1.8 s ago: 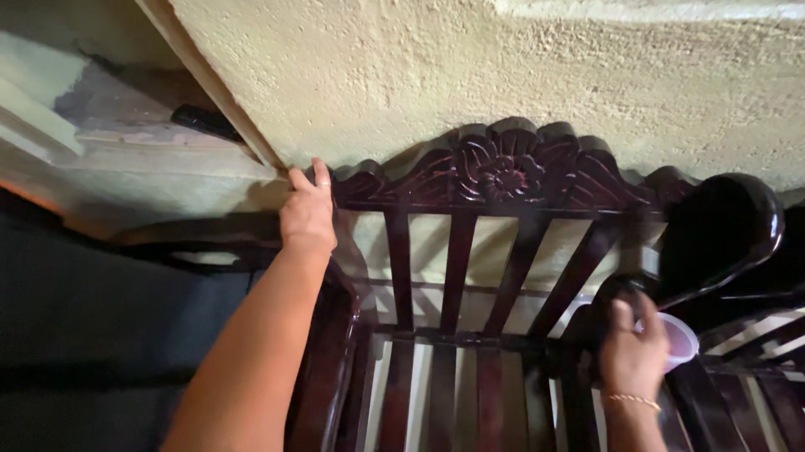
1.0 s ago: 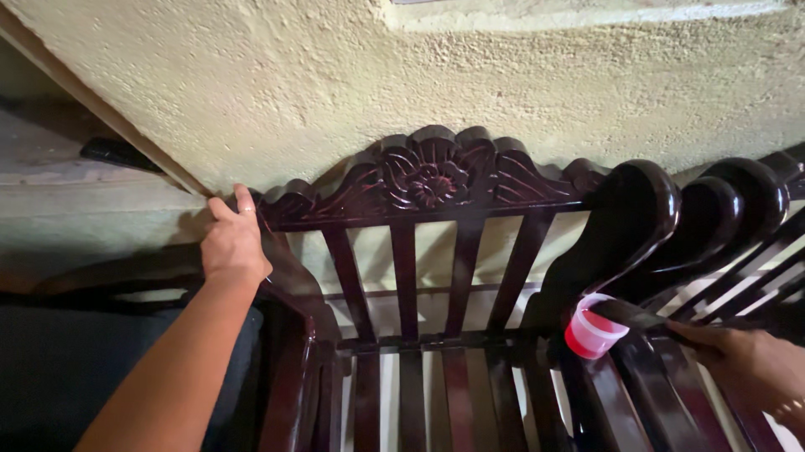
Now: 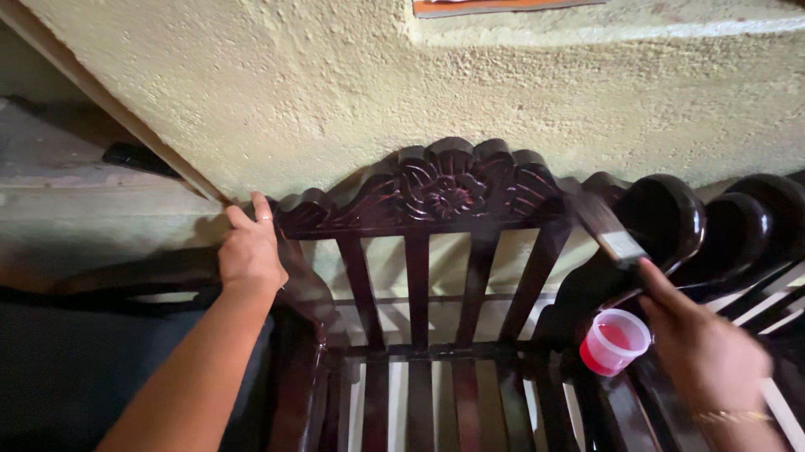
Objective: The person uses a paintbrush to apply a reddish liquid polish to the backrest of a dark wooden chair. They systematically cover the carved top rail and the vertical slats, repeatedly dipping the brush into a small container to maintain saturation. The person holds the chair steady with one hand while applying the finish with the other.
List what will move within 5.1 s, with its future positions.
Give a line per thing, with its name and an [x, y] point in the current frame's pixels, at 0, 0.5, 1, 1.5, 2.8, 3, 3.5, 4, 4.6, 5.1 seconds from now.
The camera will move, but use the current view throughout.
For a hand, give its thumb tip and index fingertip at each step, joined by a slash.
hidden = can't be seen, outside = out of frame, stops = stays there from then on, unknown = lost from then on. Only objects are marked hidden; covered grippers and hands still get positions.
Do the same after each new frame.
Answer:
paintbrush with black handle: [626, 256] [546, 327] [575, 295] [566, 300] [434, 340] [436, 361] [466, 256] [587, 304] [343, 309] [582, 279]
right hand: [645, 318]/[650, 278] [548, 357]/[555, 332] [568, 341]/[582, 308] [568, 344]/[580, 314] [455, 380]/[448, 346] [450, 386]/[448, 357] [470, 308]/[477, 266] [578, 353]/[583, 326] [365, 337]/[362, 320] [563, 313]/[560, 300]

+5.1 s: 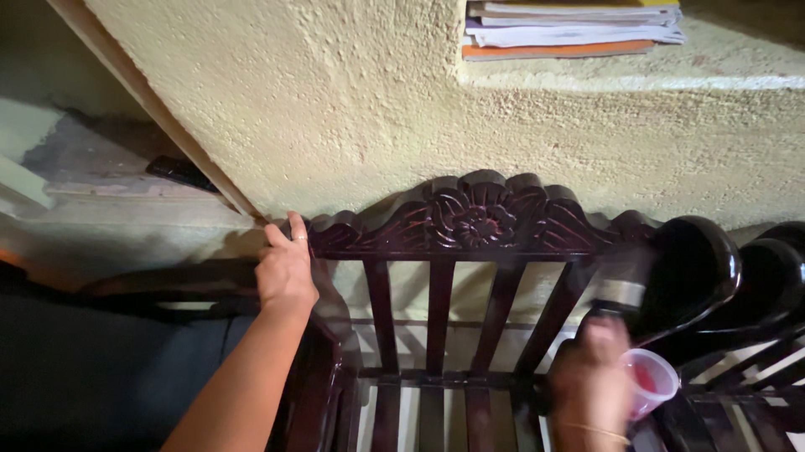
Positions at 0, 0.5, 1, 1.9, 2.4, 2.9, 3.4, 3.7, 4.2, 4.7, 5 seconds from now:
paintbrush with black handle: [614, 303] [496, 297] [444, 304] [392, 317] [512, 305] [522, 307] [463, 312] [522, 318] [493, 280] [474, 242] [457, 206]
left hand: [302, 288]/[288, 209] [302, 288]/[291, 211] [304, 291]/[292, 213] [304, 286]/[293, 210] [305, 288]/[293, 209] [305, 286]/[292, 210] [306, 289]/[292, 212] [305, 288]/[293, 212] [417, 288]/[368, 255] [482, 264]/[465, 262] [454, 217]/[431, 219]
right hand: [594, 334]/[591, 321] [521, 333]/[510, 320] [464, 342]/[464, 316] [432, 337]/[433, 312] [515, 337]/[509, 321] [525, 333]/[514, 326] [478, 344]/[468, 331] [529, 349]/[528, 336] [491, 328]/[508, 300] [644, 282]/[638, 272] [709, 231]/[735, 232]

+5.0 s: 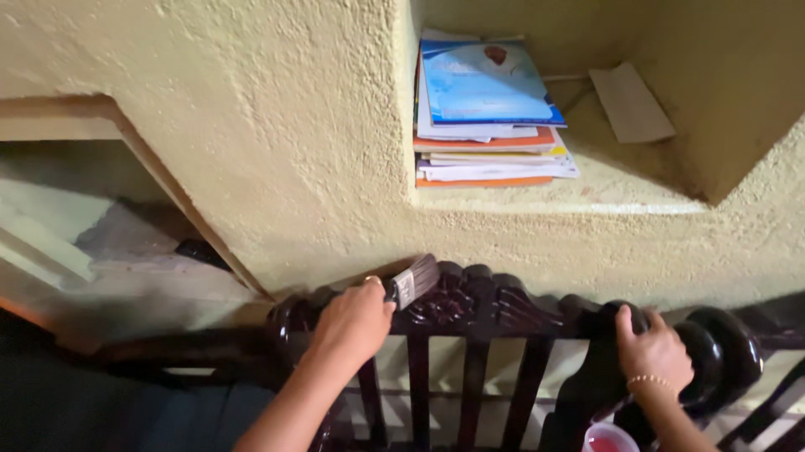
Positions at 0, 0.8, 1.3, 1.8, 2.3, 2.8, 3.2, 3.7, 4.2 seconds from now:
paintbrush with black handle: [395, 293] [399, 282] [398, 291] [413, 293] [463, 315] [404, 294] [410, 260] [410, 255] [361, 270]
left hand: [391, 302]/[376, 302] [382, 305]/[385, 313] [397, 312]/[390, 320] [401, 324]/[396, 297] [462, 334]/[448, 318] [396, 321]/[381, 303] [414, 262]/[392, 253] [425, 257]/[409, 255] [374, 255]/[376, 278]
right hand: [622, 310]/[647, 311] [614, 306]/[631, 307] [616, 313]/[633, 307] [616, 313]/[632, 306] [621, 315]/[638, 307] [618, 314]/[635, 307] [618, 313]/[635, 304] stops

